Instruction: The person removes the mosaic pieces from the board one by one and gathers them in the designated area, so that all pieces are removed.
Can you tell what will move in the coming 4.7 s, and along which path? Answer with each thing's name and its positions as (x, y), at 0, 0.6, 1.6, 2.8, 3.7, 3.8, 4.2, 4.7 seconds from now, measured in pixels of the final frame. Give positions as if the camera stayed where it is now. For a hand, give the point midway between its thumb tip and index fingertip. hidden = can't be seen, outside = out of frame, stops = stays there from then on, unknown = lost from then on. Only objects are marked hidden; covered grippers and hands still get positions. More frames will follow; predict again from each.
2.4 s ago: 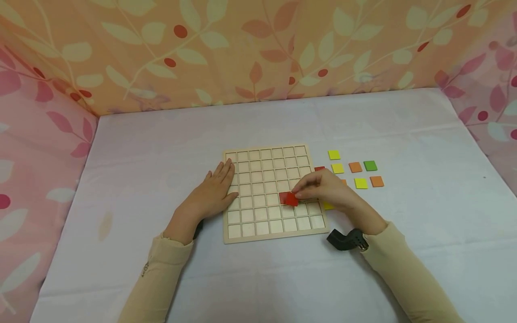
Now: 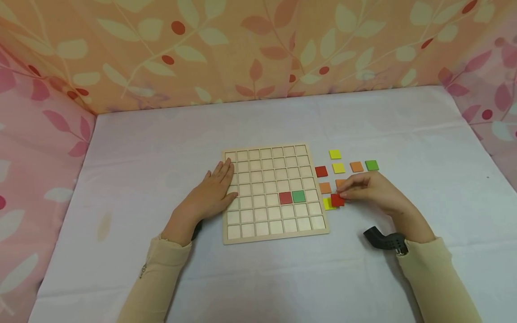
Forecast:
right hand: (340, 196) (347, 195) (349, 196) (338, 196) (305, 195) (302, 194) (290, 194) (286, 198)

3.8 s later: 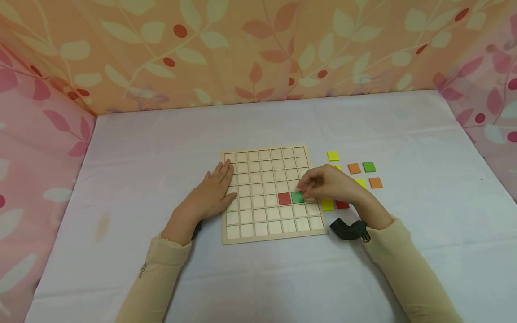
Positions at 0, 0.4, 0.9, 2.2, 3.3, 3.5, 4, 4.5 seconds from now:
red square mosaic tile: (284, 199) (284, 199) (284, 199) (284, 198) (285, 198) (284, 196) (287, 192) (295, 195)
right hand: (301, 195) (289, 194) (285, 198) (284, 202) (283, 203) (282, 198) (287, 193) (295, 196)

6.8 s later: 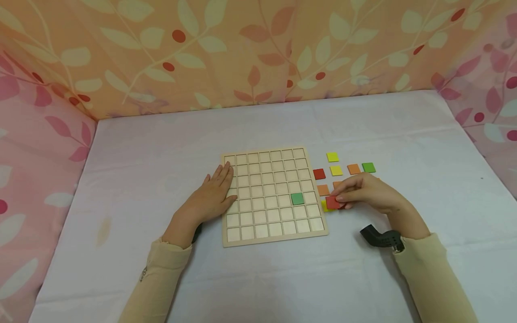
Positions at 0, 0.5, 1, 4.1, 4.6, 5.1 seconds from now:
red square mosaic tile: (334, 202) (341, 200) (351, 199) (364, 200) stops
right hand: (335, 200) (342, 197) (353, 197) (368, 191) (360, 190) (339, 191)

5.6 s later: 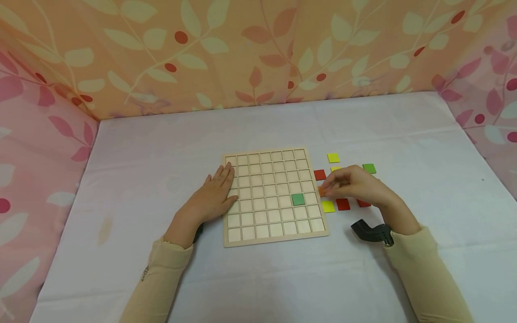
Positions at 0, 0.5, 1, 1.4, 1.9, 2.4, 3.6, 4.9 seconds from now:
green square mosaic tile: (298, 199) (298, 199) (298, 199) (298, 200) (297, 199) (298, 199) (299, 198) (332, 199)
right hand: (324, 195) (308, 197) (302, 199) (300, 201) (299, 202) (299, 202) (301, 196) (335, 196)

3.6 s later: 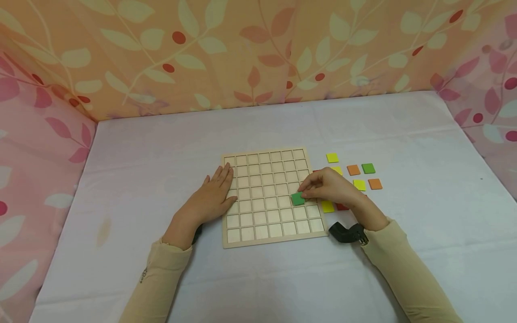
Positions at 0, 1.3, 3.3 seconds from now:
green square mosaic tile: (298, 198) (331, 199) hidden
right hand: (300, 196) (334, 196) unknown

